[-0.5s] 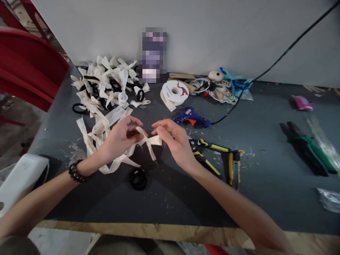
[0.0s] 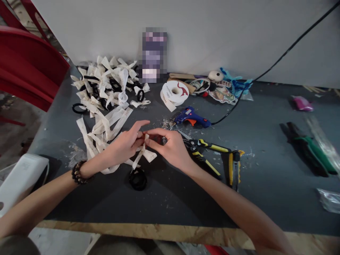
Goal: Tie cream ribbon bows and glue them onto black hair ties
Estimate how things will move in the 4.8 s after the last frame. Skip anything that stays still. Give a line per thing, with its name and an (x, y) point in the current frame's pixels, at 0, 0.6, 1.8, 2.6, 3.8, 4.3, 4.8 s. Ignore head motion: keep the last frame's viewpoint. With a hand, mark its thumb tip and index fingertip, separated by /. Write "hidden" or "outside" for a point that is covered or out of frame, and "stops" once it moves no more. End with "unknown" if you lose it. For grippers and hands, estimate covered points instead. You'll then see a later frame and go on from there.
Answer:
cream ribbon bow: (144, 147) (145, 140) (144, 143) (142, 142) (143, 138) stops
left hand: (144, 140)/(150, 124) (145, 139)/(148, 139) (141, 140)/(142, 142) (134, 138)/(137, 141) (141, 138)/(144, 137) (140, 139)/(141, 141) (142, 137)/(144, 137)
right hand: (146, 141)/(144, 138) (150, 138)/(148, 134) (152, 139)/(146, 139) (145, 138)/(142, 137) (147, 138)/(149, 144) (150, 136)/(144, 134) (147, 135)/(149, 141)

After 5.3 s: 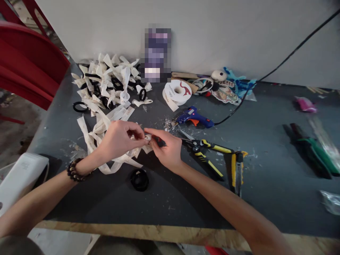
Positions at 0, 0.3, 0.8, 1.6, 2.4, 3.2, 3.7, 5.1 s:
cream ribbon bow: (147, 140) (146, 141) (145, 142) (147, 140) (148, 140) (151, 139) (151, 137) (152, 135)
left hand: (147, 141)/(143, 143) (147, 138)/(140, 141) (146, 143)/(137, 139) (149, 137)/(147, 134) (144, 134)/(148, 135) (144, 136)/(142, 135) (145, 134)/(141, 135) (150, 136)/(151, 136)
right hand: (152, 137)/(144, 132) (150, 136)/(149, 139) (150, 137)/(151, 142) (150, 135)/(152, 137) (148, 136)/(150, 138) (151, 134)/(152, 132) (151, 134)/(156, 128) (153, 134)/(159, 128)

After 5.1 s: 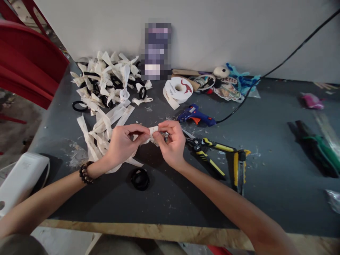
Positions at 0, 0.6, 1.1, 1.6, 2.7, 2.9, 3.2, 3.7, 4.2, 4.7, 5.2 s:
cream ribbon bow: (152, 134) (148, 131) (149, 132) (147, 136) (153, 131) (153, 130) (153, 130) (155, 130) (147, 123) (148, 125) (146, 129)
left hand: (150, 135)/(151, 135) (147, 134)/(146, 137) (146, 134)/(147, 134) (149, 139)/(145, 140) (148, 130)/(148, 130) (149, 131)/(145, 129) (150, 134)/(144, 129) (152, 136)/(149, 131) (150, 131)/(146, 133) (149, 132)/(148, 135) (151, 133)/(148, 140)
right hand: (153, 133)/(160, 127) (151, 133)/(156, 124) (151, 133)/(154, 126) (151, 137)/(157, 128) (150, 134)/(163, 117) (151, 134)/(163, 116) (150, 133)/(163, 116) (154, 132)/(166, 114) (157, 135)/(163, 126) (149, 132)/(151, 135) (153, 133)/(151, 139)

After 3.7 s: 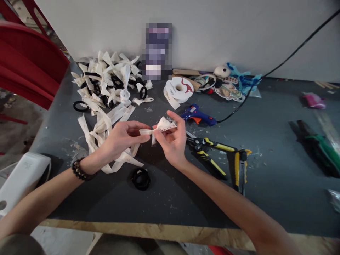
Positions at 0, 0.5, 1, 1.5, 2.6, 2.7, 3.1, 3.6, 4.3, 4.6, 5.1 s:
cream ribbon bow: (156, 130) (148, 123) (148, 125) (147, 129) (145, 129) (146, 129) (145, 130) (146, 127) stops
left hand: (152, 135)/(150, 131) (151, 131)/(147, 132) (150, 132)/(149, 134) (151, 133)/(148, 140) (152, 135)/(149, 139) (152, 135)/(149, 137) (153, 134)/(150, 140) (148, 131)/(147, 134) (148, 131)/(147, 134) (148, 131)/(148, 137) (150, 132)/(148, 136)
right hand: (154, 132)/(167, 113) (158, 134)/(164, 126) (150, 132)/(151, 135) (153, 132)/(152, 138) (152, 132)/(151, 137) (152, 132)/(151, 137) (151, 131)/(151, 137) (152, 134)/(150, 136) (151, 132)/(151, 136) (152, 132)/(151, 138) (151, 132)/(152, 139)

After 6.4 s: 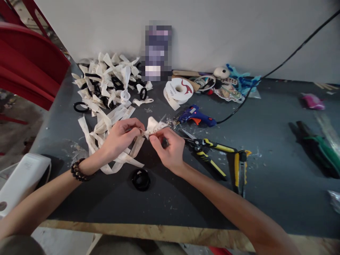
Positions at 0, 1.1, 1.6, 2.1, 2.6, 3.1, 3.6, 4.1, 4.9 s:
left hand: (142, 130)/(143, 135) (151, 138)/(149, 135) (150, 134)/(147, 135) (150, 132)/(148, 125) (150, 136)/(148, 129) (147, 127)/(149, 129) (149, 130)/(147, 129) (146, 127)/(144, 124) (148, 132)/(148, 129)
right hand: (152, 136)/(154, 141) (148, 137)/(154, 142) (152, 135)/(156, 141) (150, 140)/(153, 151) (152, 135)/(154, 139) (151, 136)/(153, 141) (148, 139)/(148, 144) (150, 137)/(155, 143) (152, 136)/(156, 136)

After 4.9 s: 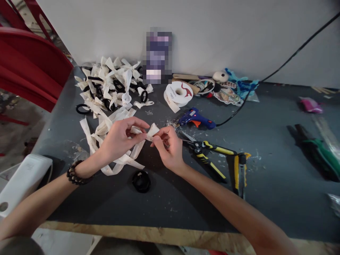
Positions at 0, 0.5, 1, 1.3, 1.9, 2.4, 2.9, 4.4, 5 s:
left hand: (149, 134)/(149, 131) (150, 132)/(146, 124) (147, 124)/(145, 121) (143, 122)/(140, 127) (144, 124)/(143, 117) (142, 133)/(148, 121) (151, 138)/(147, 120) (151, 133)/(145, 122) (154, 139)/(152, 136)
right hand: (153, 138)/(157, 138) (151, 141)/(162, 140) (157, 136)/(168, 137) (157, 136)/(166, 137) (158, 134)/(167, 136) (151, 140)/(152, 137) (151, 137)/(152, 141) (154, 135)/(159, 124) (162, 130)/(167, 121)

